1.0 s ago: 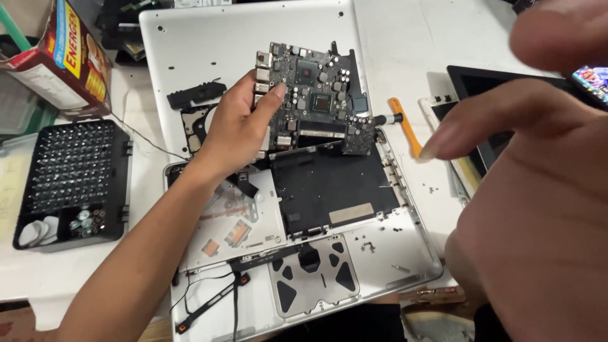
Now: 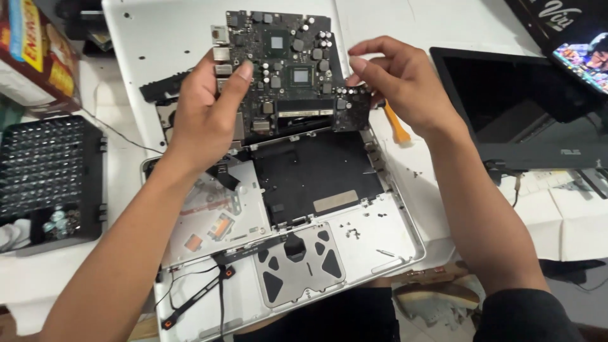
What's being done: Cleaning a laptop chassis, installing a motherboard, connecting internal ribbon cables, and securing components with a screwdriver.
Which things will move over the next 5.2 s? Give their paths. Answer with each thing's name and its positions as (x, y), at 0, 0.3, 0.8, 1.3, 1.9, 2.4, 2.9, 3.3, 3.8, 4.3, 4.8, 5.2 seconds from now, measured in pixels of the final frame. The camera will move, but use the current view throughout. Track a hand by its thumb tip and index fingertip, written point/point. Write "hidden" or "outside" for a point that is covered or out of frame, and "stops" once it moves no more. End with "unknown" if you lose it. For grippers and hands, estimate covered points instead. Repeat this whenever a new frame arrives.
laptop motherboard: (285, 74) (289, 83) (271, 71) (318, 62) (301, 72) (310, 75) (300, 95) (306, 68) (286, 43) (333, 67) (336, 76) (339, 120)
left hand: (249, 69)/(254, 44) (254, 72)/(262, 69) (234, 62)/(235, 54) (233, 53)/(231, 45) (254, 71)/(247, 84) (206, 54)/(267, 63) (268, 87)/(268, 70) (251, 70)/(249, 43) (232, 58)/(228, 57) (266, 91)/(278, 75) (270, 92)/(286, 89) (231, 83)/(258, 53)
right hand: (353, 63)/(349, 58) (334, 84)/(343, 109) (290, 158)/(314, 67) (348, 101)/(343, 72) (332, 97)/(319, 104) (350, 103)/(344, 85) (327, 138)/(347, 71) (341, 93)/(401, 8) (299, 152)/(289, 133) (311, 129)/(305, 129) (364, 98)/(353, 79) (368, 130)/(370, 122)

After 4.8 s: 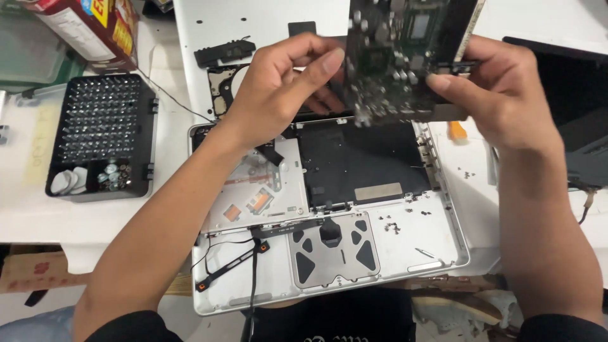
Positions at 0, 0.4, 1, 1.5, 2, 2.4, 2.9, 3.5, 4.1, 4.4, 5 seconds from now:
laptop motherboard: (407, 52) (395, 103) (390, 147) (365, 150) (356, 156) stops
black heatsink with curved heat pipe: (387, 53) (387, 53) (387, 53) (387, 53) (387, 53) (387, 53) (387, 53) (387, 53) (387, 53) (385, 44) (386, 31)
left hand: (338, 61)/(350, 61) (304, 43)/(328, 18) (330, 76)/(331, 80) (309, 103)/(305, 109) (298, 113)/(294, 121) (295, 115)/(292, 123) (295, 118)/(292, 124) (295, 119)/(291, 124) (301, 108)/(290, 123) (297, 100)/(291, 111) (299, 87)/(298, 95)
right hand: (431, 81)/(421, 59) (427, 117)/(431, 109) (431, 103)/(472, 125) (394, 100)/(409, 105) (387, 103)/(407, 105) (387, 92)/(398, 109) (419, 69)/(411, 89) (418, 68)/(416, 94) (386, 74)/(392, 66) (382, 53)/(395, 56) (388, 19)/(397, 27)

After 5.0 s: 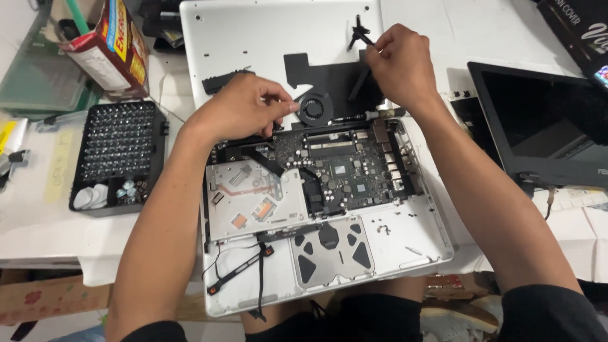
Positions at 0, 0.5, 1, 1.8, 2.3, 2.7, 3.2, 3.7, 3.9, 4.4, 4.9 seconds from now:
black heatsink with curved heat pipe: (369, 59) (395, 66) (377, 94) (370, 77) (370, 75) (368, 81) (375, 78) (370, 96) (364, 114) (362, 129) (365, 140)
left hand: (298, 106)/(296, 114) (314, 83)/(312, 67) (334, 112)/(324, 117) (325, 96)/(316, 118) (331, 102)/(327, 104) (331, 103)/(328, 105) (336, 111)/(331, 109) (337, 134)/(335, 129) (334, 152)/(330, 149) (333, 129)/(335, 131) (335, 128)/(336, 133)
right hand: (370, 49)/(378, 55) (393, 69)/(397, 65) (381, 95)/(385, 94) (374, 97)/(390, 73) (383, 93)/(390, 78) (379, 95)/(388, 88) (384, 87)/(396, 80) (381, 103)/(385, 91) (378, 123)/(383, 108) (385, 145)/(375, 132) (385, 152)/(371, 145)

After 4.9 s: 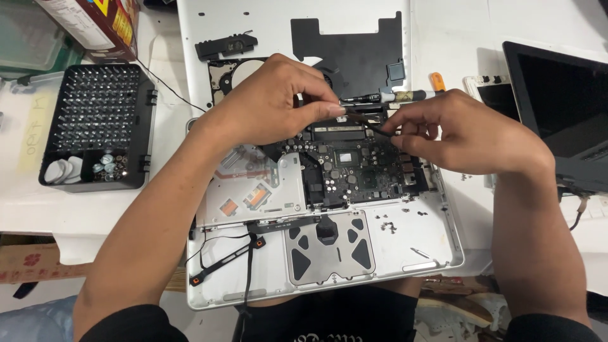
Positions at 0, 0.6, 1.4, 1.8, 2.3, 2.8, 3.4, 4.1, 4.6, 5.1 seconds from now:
black heatsink with curved heat pipe: (374, 127) (365, 119) (371, 163) (395, 137) (371, 176) (344, 186) (339, 189) (347, 180) stops
left hand: (341, 112)/(341, 116) (330, 156)/(319, 155) (333, 131)/(329, 137) (332, 100)/(334, 101) (336, 126)/(342, 122) (344, 135)/(336, 141) (337, 133)/(319, 144) (337, 155)/(336, 150) (328, 149)/(332, 153) (333, 159)/(328, 162)
right hand: (397, 143)/(381, 133) (392, 129)/(385, 111) (388, 171)/(372, 160) (451, 140)/(413, 129) (359, 211)/(353, 196) (340, 216)/(359, 213) (348, 213)/(336, 158) (366, 173)/(361, 139) (368, 167)/(368, 138) (364, 171)/(364, 142)

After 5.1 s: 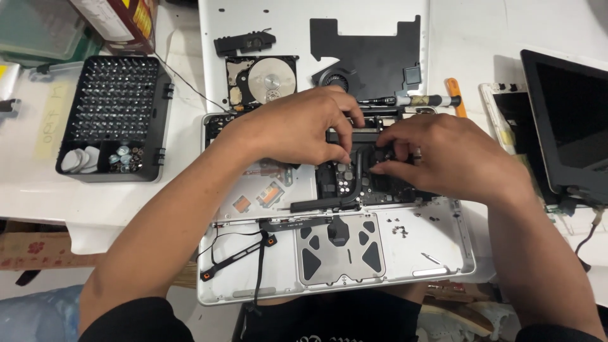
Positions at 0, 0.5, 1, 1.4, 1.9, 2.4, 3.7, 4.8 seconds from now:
left hand: (349, 161)/(344, 163) (336, 159)/(339, 157) (342, 157)/(347, 160) (341, 157)/(346, 158) (332, 151)/(344, 155) (327, 147)/(342, 160) (343, 155)/(363, 154) (365, 204)/(364, 168)
right hand: (379, 175)/(379, 145) (362, 173)/(364, 142) (369, 175)/(372, 146) (370, 175)/(371, 144) (377, 174)/(377, 143) (378, 175)/(378, 143) (390, 169)/(382, 140) (382, 176)/(390, 159)

